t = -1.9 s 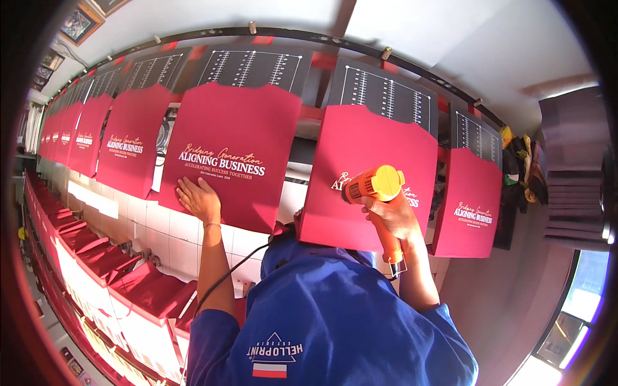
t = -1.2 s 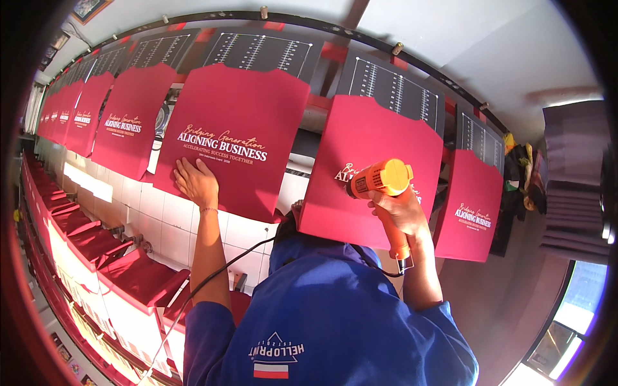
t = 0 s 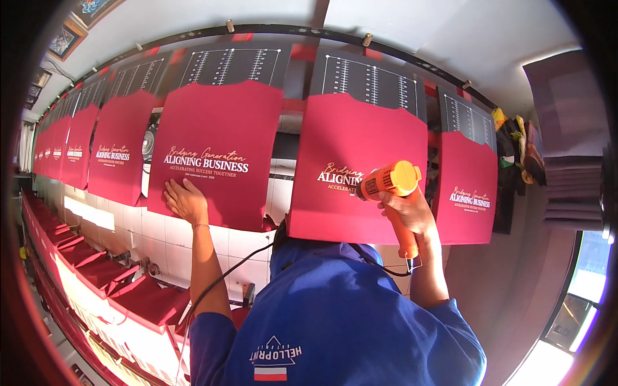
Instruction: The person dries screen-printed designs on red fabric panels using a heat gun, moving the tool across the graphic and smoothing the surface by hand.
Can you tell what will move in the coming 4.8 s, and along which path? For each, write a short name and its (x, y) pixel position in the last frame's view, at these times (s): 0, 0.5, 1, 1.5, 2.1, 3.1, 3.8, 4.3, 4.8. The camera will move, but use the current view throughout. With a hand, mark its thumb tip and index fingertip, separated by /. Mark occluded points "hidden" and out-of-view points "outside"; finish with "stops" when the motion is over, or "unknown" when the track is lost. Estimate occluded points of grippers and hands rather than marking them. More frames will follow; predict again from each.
orange heat gun: (395, 185) (405, 188) (412, 191) (418, 195) (427, 199) (437, 205) (442, 193) (422, 198) (259, 165)
left hand: (185, 180)/(170, 179) (187, 180)/(173, 179) (313, 177)/(308, 154) (340, 191)/(340, 163) (345, 197)/(348, 168) (334, 200)/(336, 170) (329, 218)/(332, 191) (329, 223)/(330, 196) (206, 198)/(210, 194)
right hand: (380, 195)/(383, 181) (388, 195)/(393, 180) (397, 193)/(404, 181) (404, 195)/(413, 186) (414, 198)/(424, 190) (428, 202)/(436, 196) (434, 189)/(442, 184) (413, 197)/(420, 189) (240, 171)/(258, 162)

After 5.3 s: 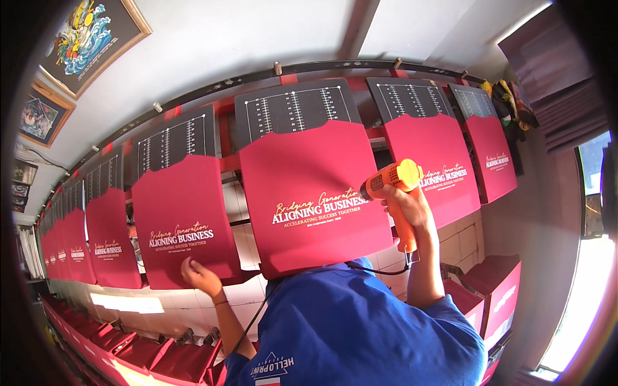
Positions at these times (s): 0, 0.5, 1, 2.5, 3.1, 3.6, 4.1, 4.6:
orange heat gun: (395, 183) (393, 187) (391, 185) (370, 187) (360, 189) (350, 190) (349, 181) (335, 192)
left hand: (193, 261)/(189, 257) (177, 267)/(168, 273) stops
right hand: (385, 188)/(390, 176) (382, 192)/(387, 180) (381, 191)/(386, 179) (359, 198)/(363, 182) (350, 202)/(354, 185) (340, 204)/(343, 189) (336, 193)/(341, 175) (322, 205)/(328, 187)

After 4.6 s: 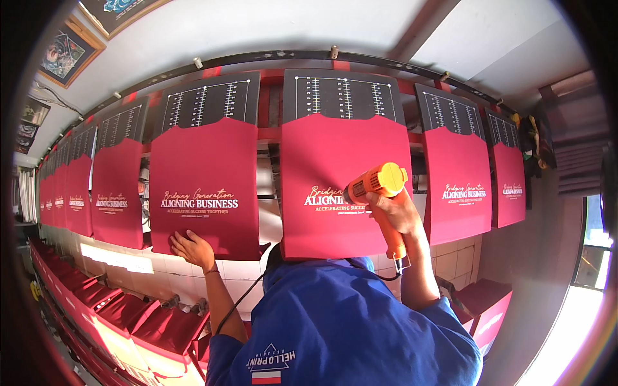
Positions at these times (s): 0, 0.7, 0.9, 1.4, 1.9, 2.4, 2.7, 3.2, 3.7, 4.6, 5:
orange heat gun: (380, 186) (374, 188) (372, 189) (366, 187) (355, 192) (353, 187) (350, 187) (341, 189) (332, 190) (344, 199) (343, 203)
left hand: (188, 232)/(175, 232) (162, 224)/(151, 227) stops
right hand: (367, 196)/(372, 180) (359, 196)/(366, 182) (359, 198)/(367, 183) (354, 195)/(361, 181) (343, 203)/(350, 186) (341, 196)/(346, 185) (337, 197)/(343, 184) (327, 201)/(334, 185) (318, 204)/(325, 186) (329, 211)/(336, 195) (328, 218)/(337, 200)

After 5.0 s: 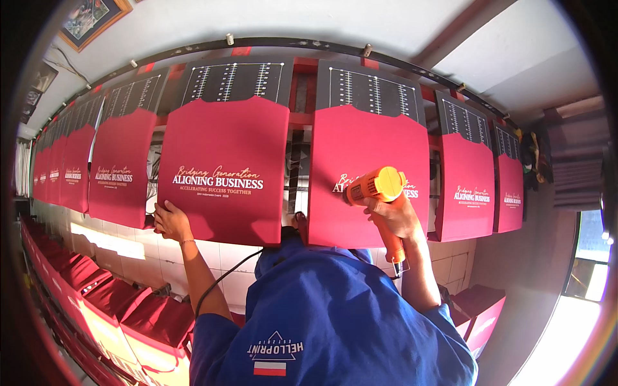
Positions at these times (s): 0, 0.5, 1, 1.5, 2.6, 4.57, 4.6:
orange heat gun: (379, 190) (389, 190) (397, 192) (408, 192) (430, 195) (436, 202) (433, 201)
right hand: (365, 203)/(371, 187) (376, 200)/(380, 187) (386, 201)/(389, 188) (396, 200)/(400, 187) (420, 200)/(422, 190) (425, 202)/(431, 195) (422, 201)/(429, 194)

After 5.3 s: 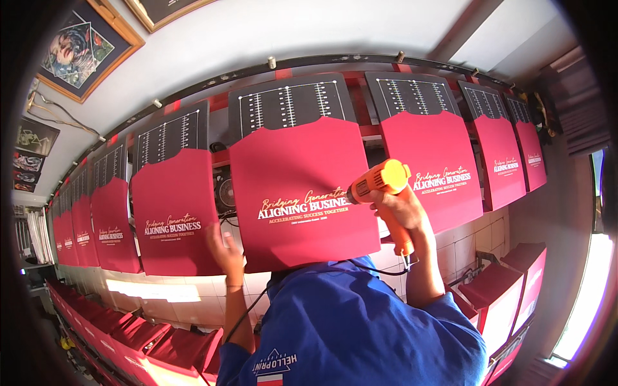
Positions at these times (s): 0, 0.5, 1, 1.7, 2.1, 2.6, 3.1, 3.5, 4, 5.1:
orange heat gun: (383, 184) (378, 184) (374, 182) (362, 179) (353, 183) (344, 184) (334, 187) (323, 190) (325, 179) (304, 191)
left hand: (226, 234)/(216, 224) (174, 262)/(164, 267) (179, 262)/(174, 277) (179, 262)/(175, 274) (180, 262)/(175, 273) (167, 263)/(168, 271) (150, 262)/(151, 271) stops
right hand: (372, 194)/(376, 177) (365, 192)/(372, 177) (361, 193)/(368, 177) (348, 190)/(357, 174) (338, 193)/(347, 176) (326, 194)/(338, 176) (315, 197)/(329, 179) (310, 201)/(320, 184) (310, 189)/(321, 173) (291, 205)/(298, 189)

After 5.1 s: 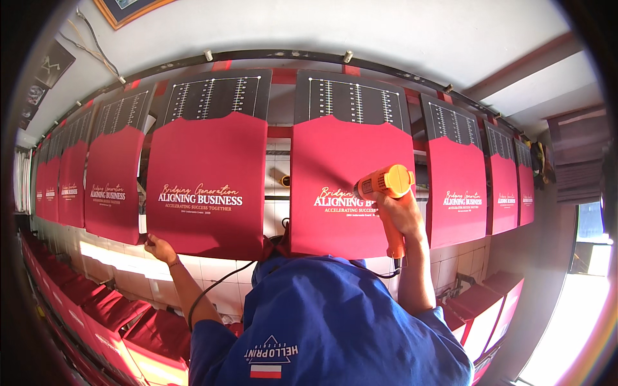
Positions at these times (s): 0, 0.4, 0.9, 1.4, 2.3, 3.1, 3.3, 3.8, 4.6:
orange heat gun: (388, 186) (376, 188) (373, 187) (373, 183) (357, 185) (360, 178) (352, 181) (358, 202) (376, 205)
right hand: (375, 197)/(379, 183) (365, 197)/(368, 183) (359, 196)/(363, 177) (359, 192)/(363, 174) (341, 197)/(345, 181) (344, 186)/(352, 171) (339, 194)/(344, 178) (343, 214)/(348, 198) (364, 216)/(368, 201)

